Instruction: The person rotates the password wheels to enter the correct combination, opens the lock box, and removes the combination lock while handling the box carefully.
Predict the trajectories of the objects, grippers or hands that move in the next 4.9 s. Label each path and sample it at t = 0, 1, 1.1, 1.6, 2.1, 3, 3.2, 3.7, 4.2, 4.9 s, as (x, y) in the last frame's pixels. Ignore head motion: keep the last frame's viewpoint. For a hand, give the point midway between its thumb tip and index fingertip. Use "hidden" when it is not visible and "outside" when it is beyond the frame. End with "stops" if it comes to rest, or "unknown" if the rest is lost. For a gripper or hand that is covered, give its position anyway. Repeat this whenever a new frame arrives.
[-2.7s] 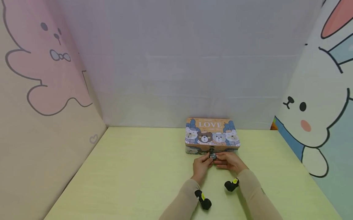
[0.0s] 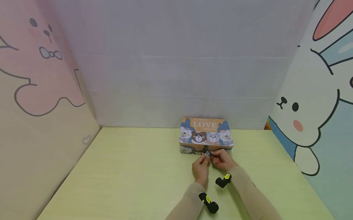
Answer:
small black combination padlock: (208, 154) (202, 155) (201, 155) (197, 157) (192, 159) (182, 166) (180, 168) (177, 177) (175, 184) (173, 187)
left hand: (206, 155) (200, 155) (199, 155) (194, 157) (189, 159) (178, 165) (177, 168) (174, 177) (173, 186) (172, 188)
right hand: (210, 153) (205, 154) (204, 155) (199, 156) (194, 157) (183, 165) (182, 168) (179, 177) (177, 186) (175, 191)

